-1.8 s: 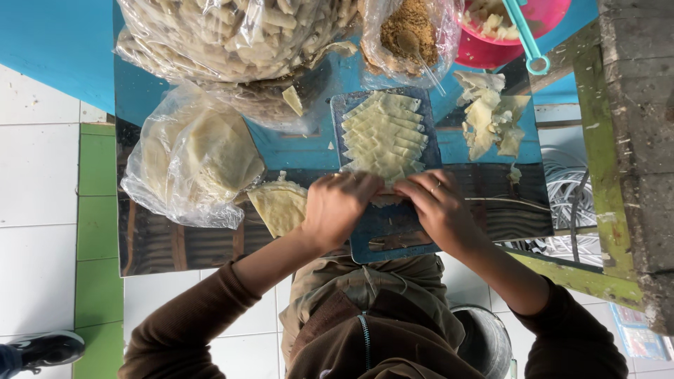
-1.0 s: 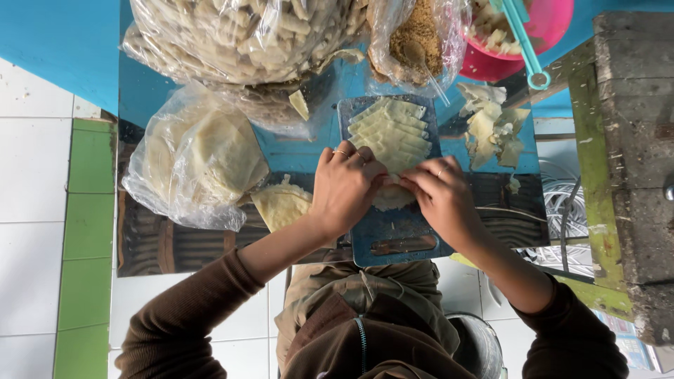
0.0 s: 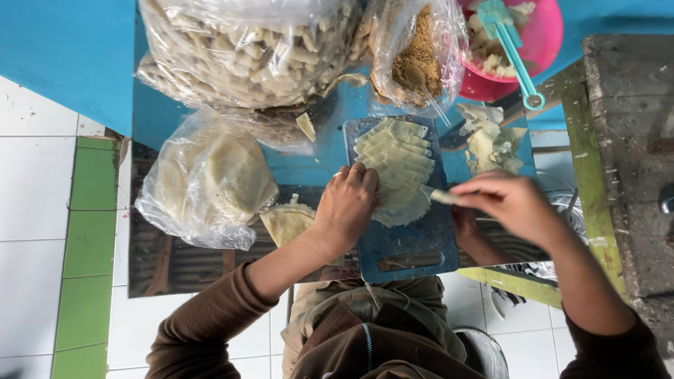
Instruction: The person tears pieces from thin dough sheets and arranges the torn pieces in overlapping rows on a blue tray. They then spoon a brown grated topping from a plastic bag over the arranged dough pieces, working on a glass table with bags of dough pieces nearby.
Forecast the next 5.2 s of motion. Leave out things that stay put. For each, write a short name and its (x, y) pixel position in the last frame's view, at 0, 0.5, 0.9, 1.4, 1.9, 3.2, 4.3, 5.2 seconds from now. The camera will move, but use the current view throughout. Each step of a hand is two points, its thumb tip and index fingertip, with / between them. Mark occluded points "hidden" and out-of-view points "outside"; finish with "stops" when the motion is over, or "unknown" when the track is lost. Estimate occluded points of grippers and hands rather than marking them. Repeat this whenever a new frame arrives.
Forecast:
small clear plastic spoon: (422, 87) (422, 87) (422, 87) (418, 81) (446, 58) (444, 81) (423, 194) (436, 164)
left hand: (382, 201)/(371, 189) (385, 198)/(379, 191) (385, 202)/(384, 185) (390, 199)/(391, 182) (394, 190)/(385, 165) (404, 135)/(405, 122) (377, 207)/(366, 185) (384, 199)/(377, 186)
right hand: (464, 198)/(455, 183) outside (435, 105)/(445, 87) (443, 98)/(443, 89) (467, 81)/(467, 71) (458, 91)/(457, 82) (463, 205)/(455, 195) (470, 184)/(466, 173)

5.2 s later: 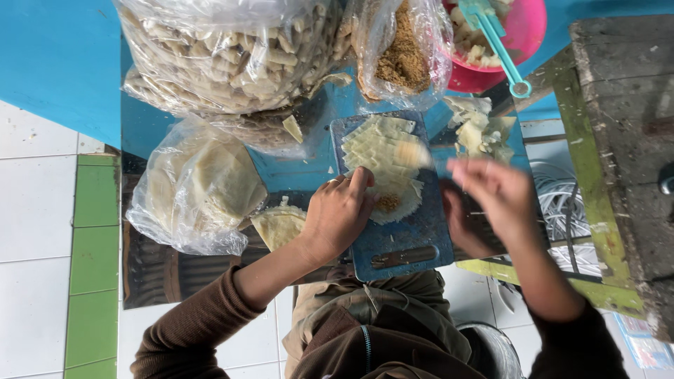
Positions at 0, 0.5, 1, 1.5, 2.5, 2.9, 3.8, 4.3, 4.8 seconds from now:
small clear plastic spoon: (423, 158) (419, 31) (406, 64) stops
left hand: (373, 196)/(365, 183) (377, 195)/(367, 182) (379, 198)/(371, 184) (376, 200)/(372, 183) (367, 218)/(374, 217) (365, 218)/(382, 211) (381, 212)/(377, 197) (378, 197)/(370, 192) (383, 202)/(379, 196)
right hand: (460, 176)/(455, 165) (445, 41)/(443, 43) (556, 37)/(539, 46) (418, 202)/(434, 187) (402, 213)/(412, 191) (402, 214)/(406, 189) (397, 199)/(399, 192) (398, 199)/(404, 190) (400, 199)/(396, 190)

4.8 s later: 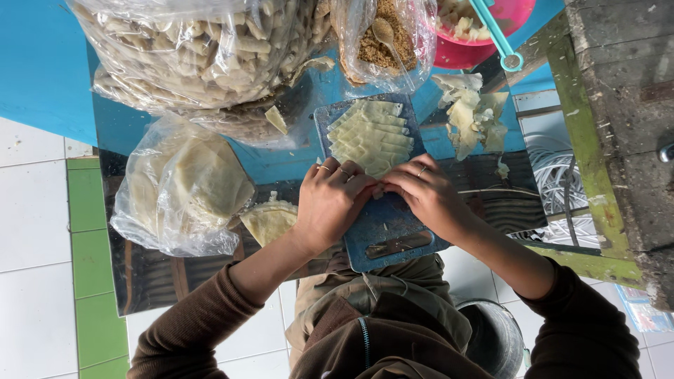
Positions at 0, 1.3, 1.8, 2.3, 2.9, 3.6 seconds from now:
small clear plastic spoon: (390, 43) (390, 43) (390, 43) (390, 43) (395, 35) (399, 59)
thin dough wrapper roll: (379, 188) (370, 152) (403, 116) hidden hidden hidden
left hand: (373, 190)/(369, 185) (363, 175)/(341, 155) (359, 174)/(345, 166) (358, 178)/(349, 164) (361, 177)/(354, 161) (362, 178)/(356, 159)
right hand: (391, 187)/(386, 177) (403, 161)/(380, 137) (422, 114)/(425, 94) outside (413, 58)/(414, 47) (418, 64)/(418, 56)

